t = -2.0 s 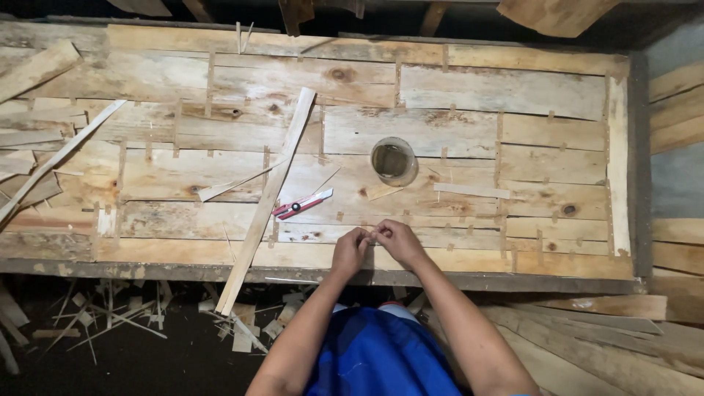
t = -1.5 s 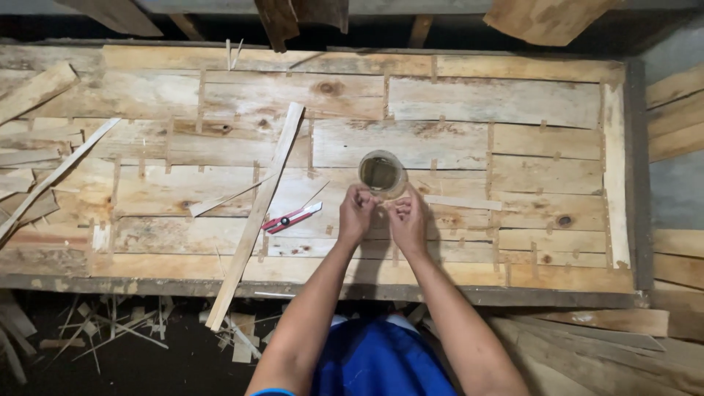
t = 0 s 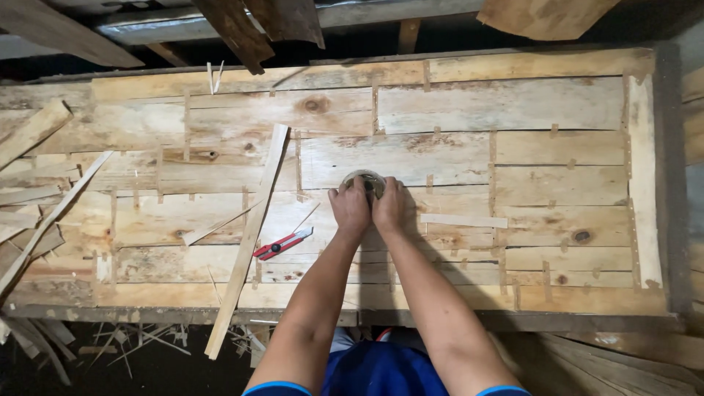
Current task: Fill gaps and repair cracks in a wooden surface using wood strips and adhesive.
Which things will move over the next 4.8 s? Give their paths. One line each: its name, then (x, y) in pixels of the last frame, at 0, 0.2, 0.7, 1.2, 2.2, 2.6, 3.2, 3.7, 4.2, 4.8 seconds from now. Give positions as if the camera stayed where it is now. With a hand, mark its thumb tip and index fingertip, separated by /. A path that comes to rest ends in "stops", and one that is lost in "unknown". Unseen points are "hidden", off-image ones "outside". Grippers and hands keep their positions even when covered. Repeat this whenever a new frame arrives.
red utility knife: (283, 243) (283, 243) (275, 245) (253, 234) stops
strip of brown paper tape: (371, 191) (353, 204) (311, 235) (271, 264) (274, 273) (274, 275) (278, 275) stops
left hand: (370, 193)/(361, 185) (367, 191)/(358, 186) (284, 257)/(284, 251) (263, 269)/(266, 266) (277, 275)/(280, 281) (278, 277)/(281, 284) (282, 277)/(281, 285) (282, 277)/(281, 286) (282, 279)/(280, 287) (279, 277)/(277, 282)
right hand: (374, 194)/(384, 180) (373, 190)/(384, 179) (359, 199)/(379, 187) (286, 270)/(287, 266) (285, 275)/(281, 267) (276, 273)/(285, 270) (273, 270)/(287, 272) (274, 270)/(287, 270) (277, 266)/(292, 269) (274, 272)/(290, 264)

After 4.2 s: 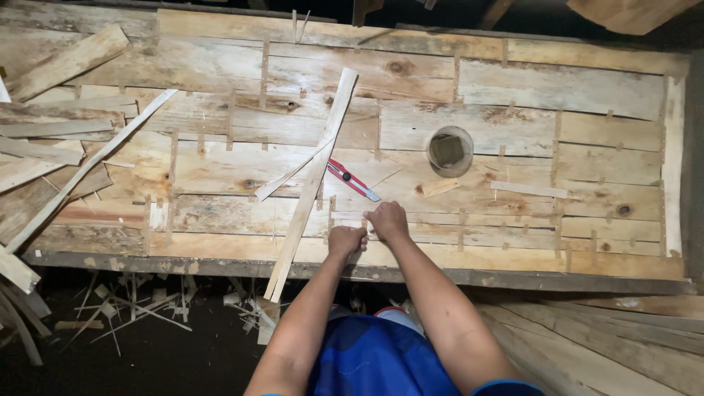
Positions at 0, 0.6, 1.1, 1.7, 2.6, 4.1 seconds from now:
strip of brown paper tape: (365, 225) (364, 224) (365, 225) (361, 235) (355, 244) (331, 220)
left hand: (366, 231)/(364, 238) (365, 228)/(360, 233) (365, 229)/(361, 232) (362, 238)/(358, 248) (350, 244)/(349, 242) (332, 247)/(333, 226)
right hand: (363, 216)/(378, 220) (359, 223)/(374, 217) (361, 223)/(376, 217) (363, 226)/(376, 222) (356, 244)/(358, 241) (332, 209)/(336, 207)

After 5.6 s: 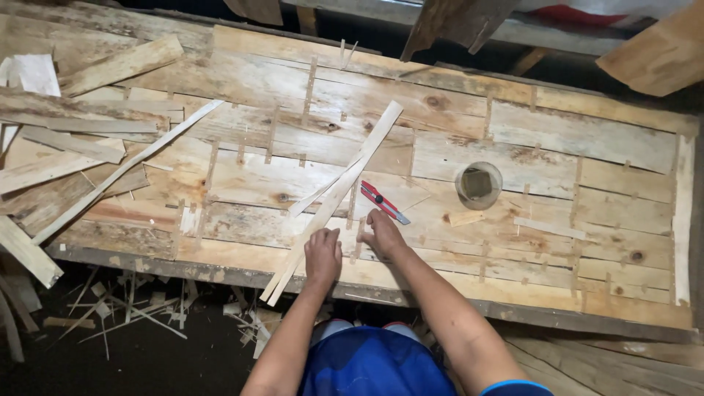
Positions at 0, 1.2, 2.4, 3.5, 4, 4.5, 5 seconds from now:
left hand: (339, 244)/(337, 230) (368, 249)/(354, 219) (457, 262)/(450, 230) (542, 275)/(535, 241) (576, 275)/(560, 238) (561, 271)/(546, 236) (503, 252)/(479, 221)
right hand: (360, 237)/(371, 221) (388, 254)/(420, 226) (462, 255)/(497, 232) (558, 262)/(592, 245) (617, 261)/(641, 253) (623, 266)/(661, 264) (622, 261)/(656, 260)

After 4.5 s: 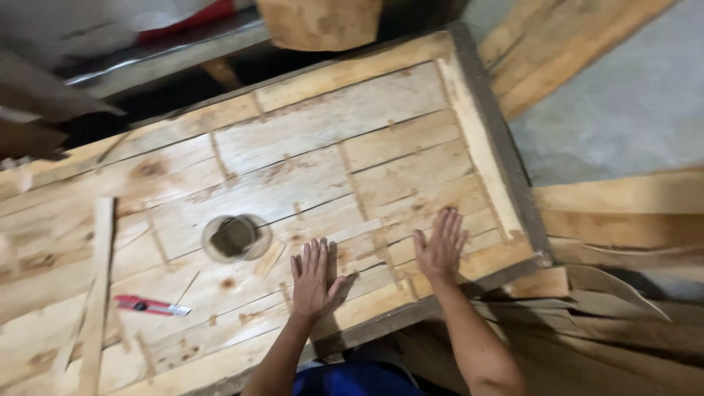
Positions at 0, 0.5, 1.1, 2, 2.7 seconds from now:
left hand: (344, 277)/(319, 245) (273, 291)/(234, 271) (152, 336)/(111, 320) (115, 355)/(80, 327) (92, 383)/(74, 356)
right hand: (414, 232)/(448, 211) (412, 226)/(445, 207) (175, 317)/(168, 285) (159, 319)/(159, 282) (173, 318)/(187, 296)

